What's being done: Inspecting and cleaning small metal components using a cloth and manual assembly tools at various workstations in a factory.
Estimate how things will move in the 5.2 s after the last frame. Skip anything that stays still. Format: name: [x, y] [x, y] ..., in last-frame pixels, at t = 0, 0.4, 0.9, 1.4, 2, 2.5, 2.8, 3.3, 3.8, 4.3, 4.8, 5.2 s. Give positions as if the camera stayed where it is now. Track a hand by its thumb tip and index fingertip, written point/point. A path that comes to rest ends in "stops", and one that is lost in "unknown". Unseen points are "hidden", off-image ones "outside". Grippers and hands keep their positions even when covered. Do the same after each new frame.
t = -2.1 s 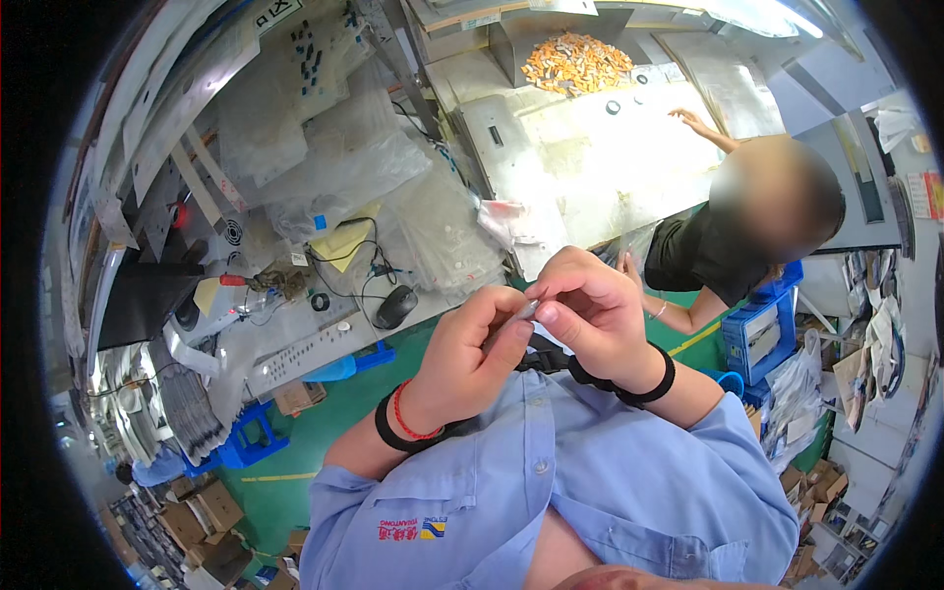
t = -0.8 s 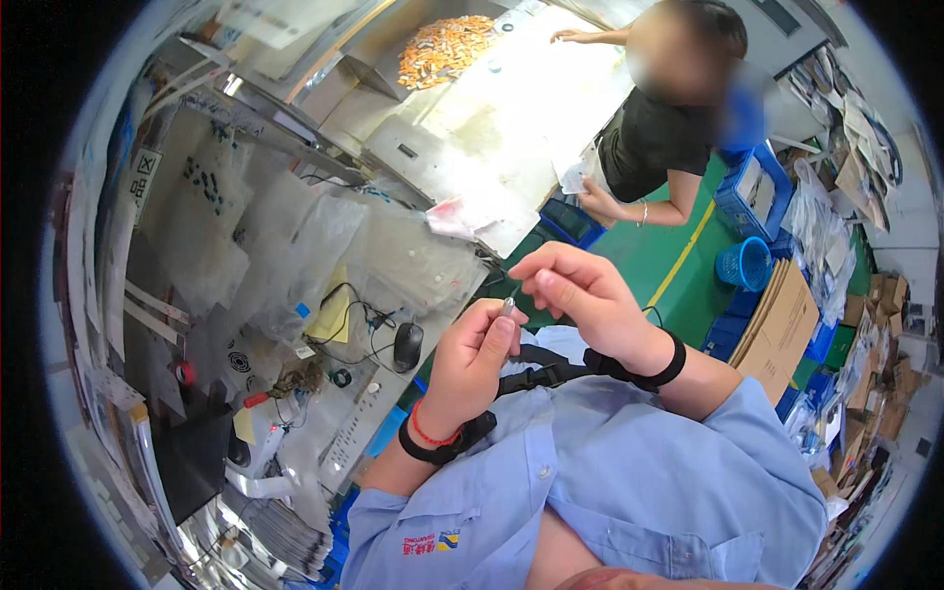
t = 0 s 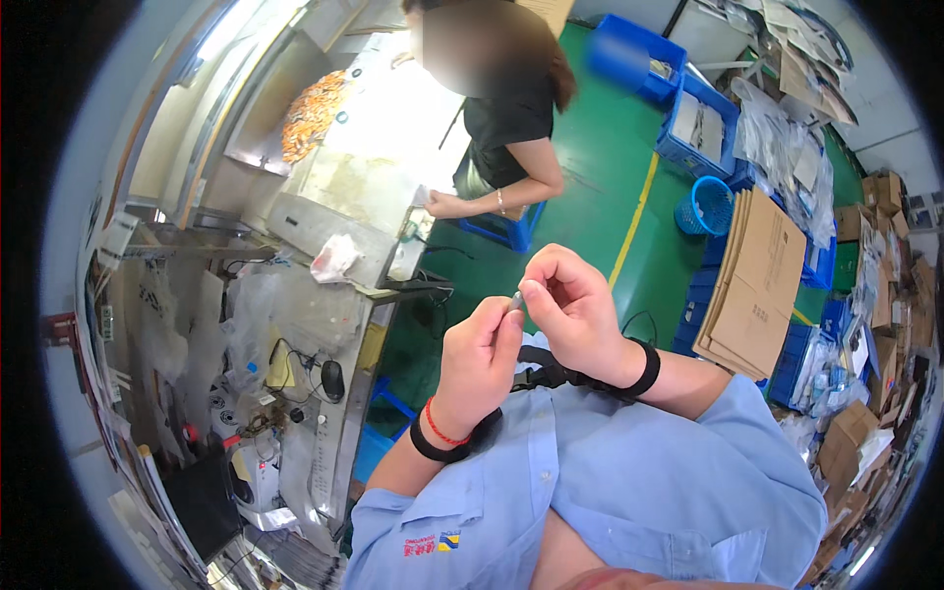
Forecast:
slim metal craft knife: [515, 301] [541, 301] [347, 326] [272, 336] [269, 308] [264, 296] [268, 292] [270, 293] [269, 298] [266, 310] stops
left hand: [516, 315]/[519, 318] [541, 316]/[548, 316] [349, 338]/[370, 342] [269, 341]/[300, 339] [277, 319]/[284, 310] [268, 309]/[287, 303] [268, 304]/[285, 298] [267, 304]/[286, 289] [274, 310]/[283, 294] [283, 311]/[280, 301] stops
right hand: [528, 287]/[533, 292] [549, 288]/[555, 291] [347, 317]/[350, 318] [271, 343]/[268, 338] [263, 311]/[260, 302] [258, 292]/[256, 292] [265, 293]/[263, 287] [269, 297]/[261, 288] [263, 305]/[260, 291] [264, 298]/[257, 290] [267, 301]/[260, 292] [271, 302]/[265, 294]

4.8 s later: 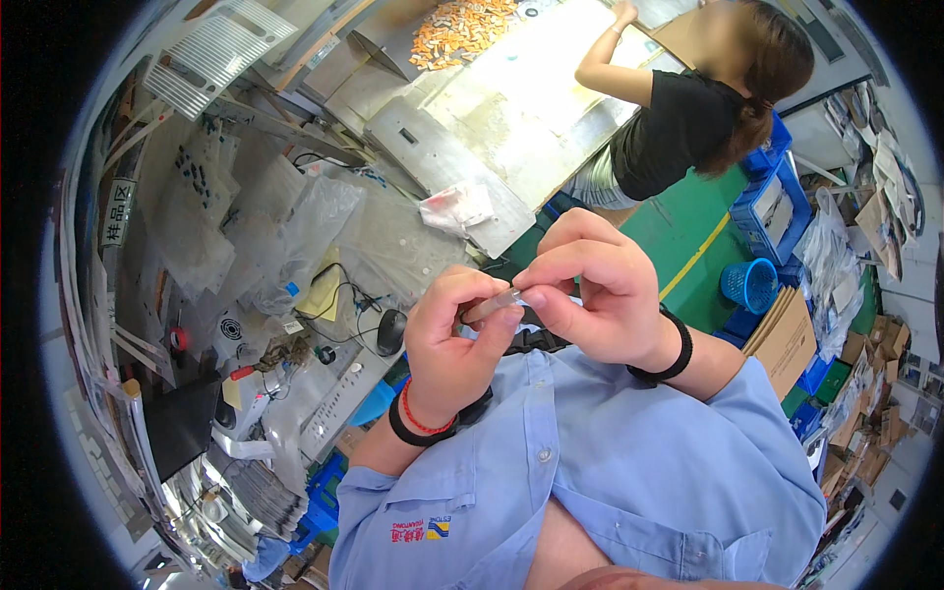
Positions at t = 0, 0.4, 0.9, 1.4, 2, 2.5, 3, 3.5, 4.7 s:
slim metal craft knife: [493, 305] [494, 306] [503, 316] [515, 323] [515, 333] [514, 335] [508, 328] [508, 328] [510, 314]
left hand: [510, 306]/[495, 285] [512, 311]/[500, 288] [520, 324]/[520, 297] [526, 328]/[512, 305] [511, 327]/[502, 314] [514, 329]/[503, 317] [525, 339]/[509, 312] [511, 333]/[499, 313] [506, 322]/[505, 307]
right hand: [530, 301]/[524, 285] [535, 305]/[532, 291] [531, 316]/[531, 302] [540, 330]/[530, 312] [539, 348]/[531, 331] [529, 352]/[530, 336] [527, 335]/[522, 321] [521, 346]/[527, 314] [522, 318]/[525, 308]

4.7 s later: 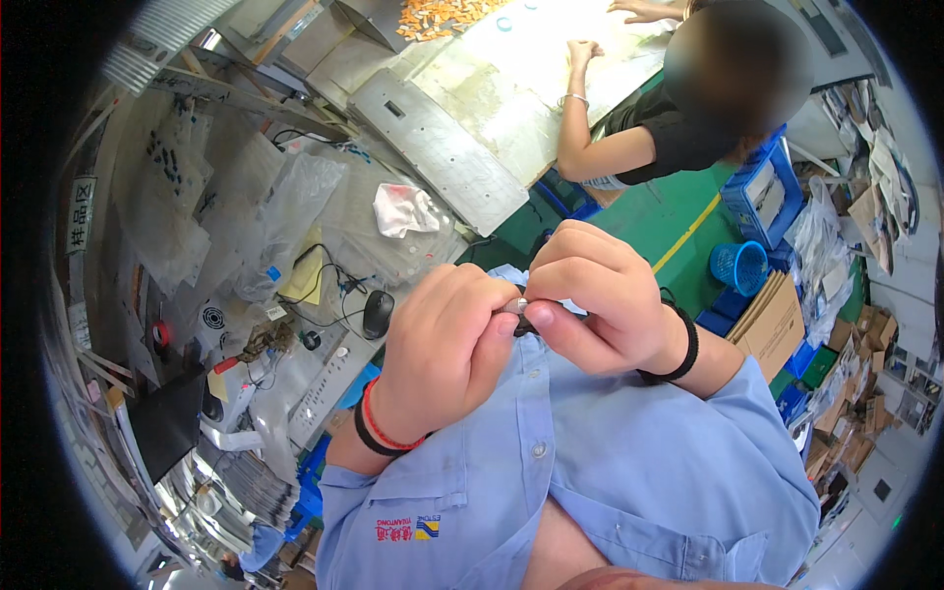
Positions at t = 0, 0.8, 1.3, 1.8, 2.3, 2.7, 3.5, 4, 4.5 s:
slim metal craft knife: [515, 307] [450, 238] [465, 216] [482, 217] [460, 228] [446, 230] hidden hidden hidden
white cloth with pink stains: [404, 209] [404, 209] [400, 208] [408, 209] [433, 201] [441, 215] [464, 276] [479, 302] [465, 303]
left hand: [510, 315]/[509, 299] [446, 248]/[452, 223] [395, 215]/[372, 211] [392, 209]/[380, 211] [416, 204]/[432, 185] [454, 235]/[459, 198] [452, 246]/[474, 234] [455, 251]/[500, 243] [455, 248]/[497, 241]
right hand: [529, 312]/[533, 302] [451, 229]/[454, 233] [473, 181]/[477, 191] [480, 192]/[485, 200] [450, 213]/[456, 211] [449, 247]/[451, 226] [464, 224]/[481, 229] [465, 222]/[483, 233] [466, 225]/[485, 240]

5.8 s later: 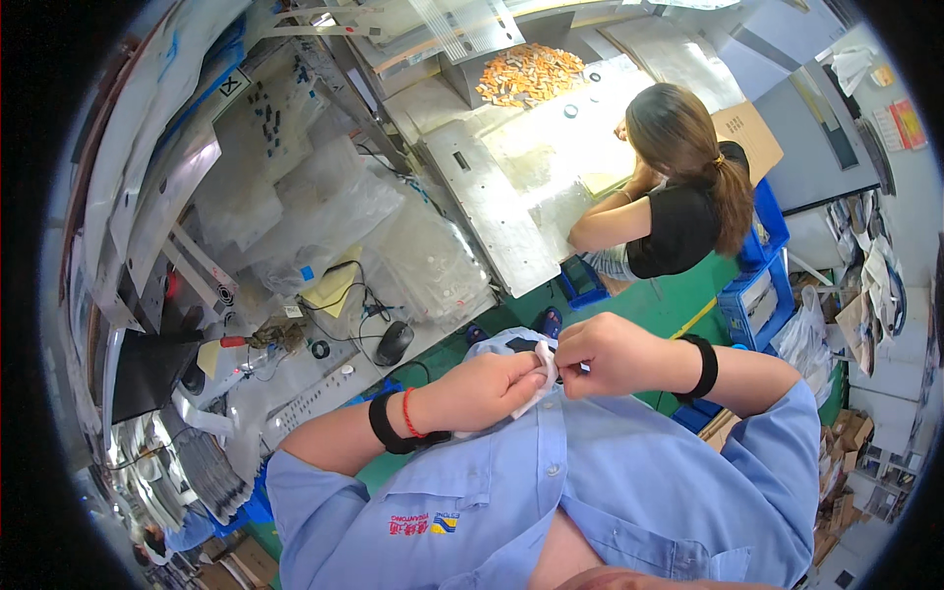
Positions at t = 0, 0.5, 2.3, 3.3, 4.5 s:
white cloth with pink stains: [540, 376] [552, 406] [531, 383] [529, 355] [547, 317]
left hand: [540, 380]/[543, 378] [544, 419]/[542, 418] [529, 346]/[560, 359] [530, 335]/[555, 326] [544, 320]/[559, 311]
right hand: [572, 377]/[577, 373] [572, 422]/[579, 415] [565, 348]/[562, 351] [547, 321]/[554, 331] [558, 300]/[572, 314]

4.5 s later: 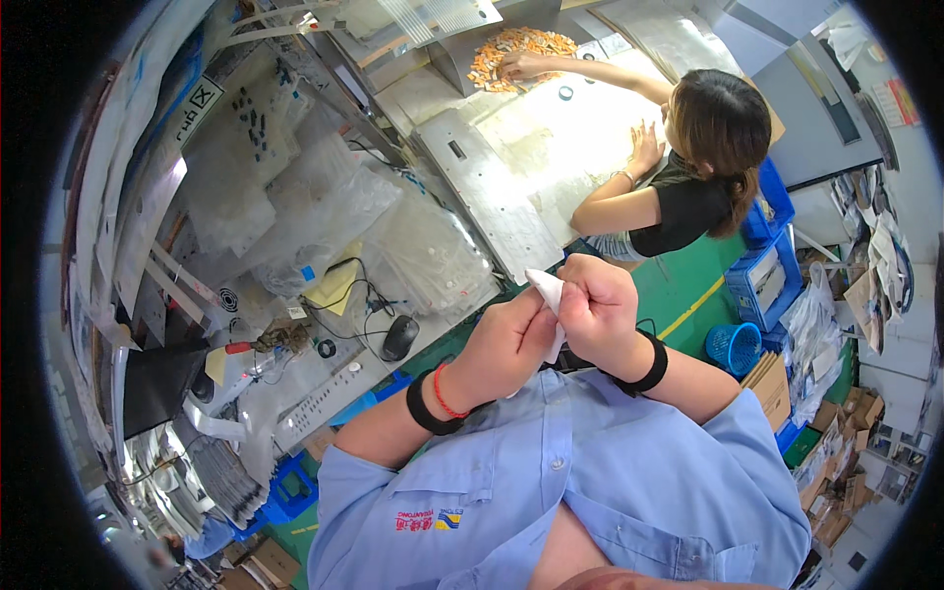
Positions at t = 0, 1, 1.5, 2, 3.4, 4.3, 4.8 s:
white cloth with pink stains: [550, 307] [549, 322] [553, 310] [549, 282] [525, 358] [524, 344] [537, 342]
left hand: [548, 310]/[563, 300] [552, 314]/[568, 310] [548, 315]/[565, 298] [555, 306]/[551, 294] [528, 297]/[557, 327] [524, 288]/[553, 314] [539, 285]/[569, 309]

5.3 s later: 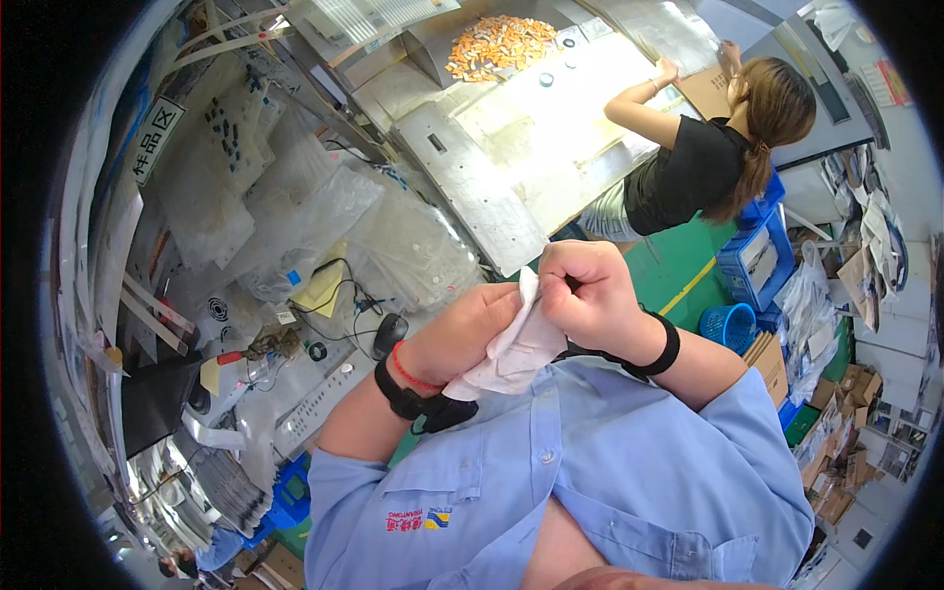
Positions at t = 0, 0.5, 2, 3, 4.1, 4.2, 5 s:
white cloth with pink stains: [516, 344] [516, 334] [394, 371] [470, 569] outside outside [246, 585]
squeeze bottle with red nozzle: hidden hidden hidden hidden [197, 496] [197, 496] [205, 436]
left hand: [520, 290]/[551, 308] [515, 284]/[547, 300] [368, 346]/[390, 347] [451, 573]/[454, 562] outside outside [239, 586]/[242, 577]
right hand: [543, 282]/[549, 289] [540, 272]/[547, 286] [544, 296]/[538, 292] [450, 469]/[443, 474] [219, 476]/[216, 471] [208, 488]/[205, 483] [212, 462]/[209, 458]

